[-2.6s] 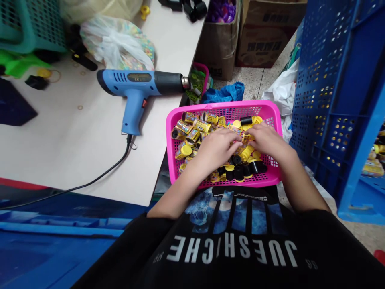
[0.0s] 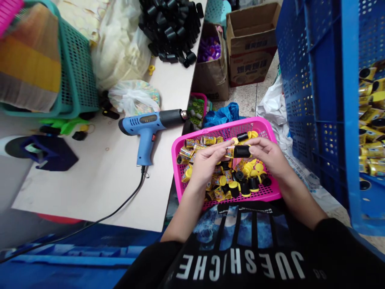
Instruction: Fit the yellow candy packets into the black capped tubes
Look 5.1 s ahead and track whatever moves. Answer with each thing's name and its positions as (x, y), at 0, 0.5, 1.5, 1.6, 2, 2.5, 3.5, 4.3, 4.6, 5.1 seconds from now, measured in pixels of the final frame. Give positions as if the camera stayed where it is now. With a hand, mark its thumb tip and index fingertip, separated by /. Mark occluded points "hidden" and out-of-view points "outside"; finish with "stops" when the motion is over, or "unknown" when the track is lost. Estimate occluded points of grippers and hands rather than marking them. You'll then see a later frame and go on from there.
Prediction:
yellow printed packet: (230, 152) (227, 153) (213, 161) hidden hidden hidden hidden hidden hidden hidden
black tube with yellow cap: (242, 151) (239, 151) (214, 160) hidden hidden hidden hidden hidden hidden hidden
yellow printed packet: hidden hidden hidden hidden (239, 150) (229, 154) (217, 145) (222, 156) (228, 156) (244, 160)
black tube with yellow cap: hidden hidden hidden hidden hidden hidden hidden (243, 149) (243, 153) (249, 160)
left hand: (226, 149)/(230, 143) (234, 158)/(233, 143) (221, 166)/(221, 156) (216, 166)/(215, 155) (219, 161)/(222, 153) (235, 161)/(232, 144) (211, 144)/(211, 140) (221, 153)/(227, 149) (225, 151)/(232, 146) (257, 168)/(250, 151)
right hand: (248, 148)/(245, 145) (240, 156)/(243, 147) (253, 143)/(250, 142) (250, 151)/(247, 149) (246, 147)/(246, 150) (230, 155)/(232, 150) (246, 190)/(238, 191) (247, 157)/(246, 141) (244, 160)/(242, 147) (269, 148)/(247, 141)

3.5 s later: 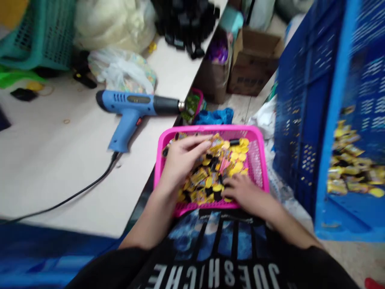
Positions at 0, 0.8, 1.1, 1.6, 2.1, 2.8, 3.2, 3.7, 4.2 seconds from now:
yellow printed packet: (215, 144) (220, 156) (227, 157) (241, 163) (244, 158) (229, 149) hidden hidden hidden
black tube with yellow cap: hidden (240, 153) (239, 157) (245, 164) (247, 158) (233, 148) hidden hidden hidden
left hand: (211, 142)/(210, 138) (222, 153)/(225, 150) (228, 151)/(231, 149) (252, 172)/(247, 156) (254, 167)/(252, 153) (241, 155)/(237, 144) (204, 154)/(204, 144) (226, 156)/(225, 148) (235, 152)/(230, 143)
right hand: (231, 194)/(222, 194) (244, 161)/(243, 146) (240, 164)/(238, 152) (265, 156)/(245, 147) (261, 152)/(244, 147) (251, 147)/(240, 146) (228, 167)/(226, 167) (234, 151)/(231, 151) (237, 155)/(235, 141)

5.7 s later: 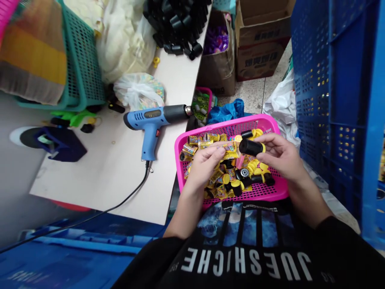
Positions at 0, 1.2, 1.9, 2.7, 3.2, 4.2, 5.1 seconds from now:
yellow printed packet: (229, 148) (237, 160) (236, 164) hidden hidden hidden hidden
black tube with yellow cap: (252, 148) (241, 159) (239, 164) hidden hidden hidden hidden
yellow printed packet: hidden hidden hidden hidden (233, 155) (230, 153) (240, 162)
black tube with yellow cap: hidden hidden hidden hidden hidden (261, 162) (244, 161)
left hand: (224, 149)/(230, 155) (249, 169)/(244, 153) (251, 172)/(245, 157) (209, 151)/(212, 144) (237, 155)/(232, 142) (225, 154)/(226, 151) (239, 162)/(242, 154)
right hand: (255, 156)/(256, 142) (250, 152)/(233, 147) (245, 158)/(238, 152) (253, 156)/(251, 153) (238, 169)/(239, 166) (258, 173)/(258, 161) (255, 153)/(240, 144)

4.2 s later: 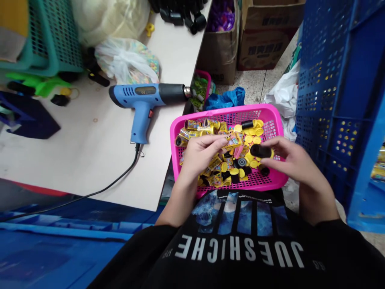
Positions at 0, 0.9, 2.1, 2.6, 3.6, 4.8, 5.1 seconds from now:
yellow printed packet: (233, 140) (244, 149) (242, 161) (194, 142) hidden hidden hidden
black tube with yellow cap: (262, 151) (247, 148) (246, 161) (197, 140) hidden hidden hidden
yellow printed packet: hidden hidden hidden hidden (238, 141) (232, 137) (229, 132)
left hand: (229, 140)/(228, 138) (243, 149)/(246, 141) (258, 172)/(256, 154) (208, 144)/(202, 134) (241, 145)/(243, 136) (228, 134)/(226, 125) (225, 130)/(221, 126)
right hand: (259, 161)/(259, 150) (260, 140)/(243, 131) (256, 162)/(242, 147) (256, 142)/(254, 136) (244, 144)/(246, 143) (248, 163)/(240, 160) (249, 165)/(243, 161)

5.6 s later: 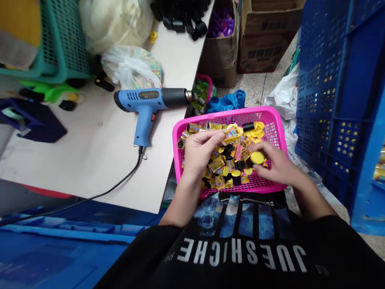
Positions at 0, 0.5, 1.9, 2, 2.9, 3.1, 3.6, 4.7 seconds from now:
yellow printed packet: (232, 133) (236, 139) (238, 154) (238, 154) (213, 142) hidden hidden hidden
black tube with yellow cap: (255, 159) (255, 138) (242, 154) (242, 155) (217, 140) hidden hidden hidden
left hand: (224, 134)/(223, 132) (229, 137)/(228, 132) (254, 163)/(251, 148) (254, 162)/(251, 146) (230, 148)/(226, 130) (215, 147)/(209, 127) (222, 147)/(225, 138) (236, 139)/(230, 135)
right hand: (254, 166)/(252, 156) (259, 140)/(255, 131) (255, 145)/(236, 141) (254, 145)/(236, 140) (248, 143)/(240, 141) (245, 165)/(243, 165) (252, 197)/(254, 192) (252, 159)/(256, 156)

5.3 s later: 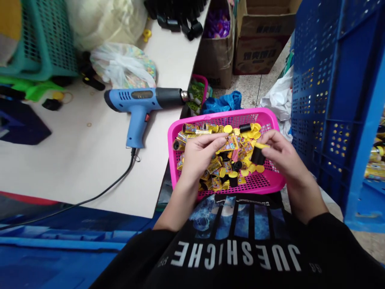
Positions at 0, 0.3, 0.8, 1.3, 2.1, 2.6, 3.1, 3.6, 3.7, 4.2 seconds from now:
yellow printed packet: (229, 144) (233, 144) (238, 148) (236, 151) hidden hidden hidden hidden hidden hidden
black tube with yellow cap: (259, 154) (255, 140) (242, 147) (240, 151) hidden hidden hidden hidden hidden hidden
yellow printed packet: hidden hidden hidden hidden hidden hidden (240, 144) (243, 141) (238, 138) (224, 135)
left hand: (226, 139)/(224, 135) (230, 140)/(228, 136) (237, 146)/(237, 138) (248, 158)/(244, 144) (234, 145)/(232, 137) (229, 141)/(233, 137) (244, 150)/(237, 130) (245, 151)/(236, 126) (238, 143)/(230, 126) (218, 135)/(219, 130)
right hand: (260, 148)/(257, 142) (263, 138)/(256, 130) (243, 155)/(244, 139) (252, 138)/(232, 137) (243, 155)/(244, 158) (250, 149)/(246, 141) (250, 149)/(244, 145) (243, 140)/(245, 127) (245, 139)/(245, 135) (235, 184)/(229, 179)

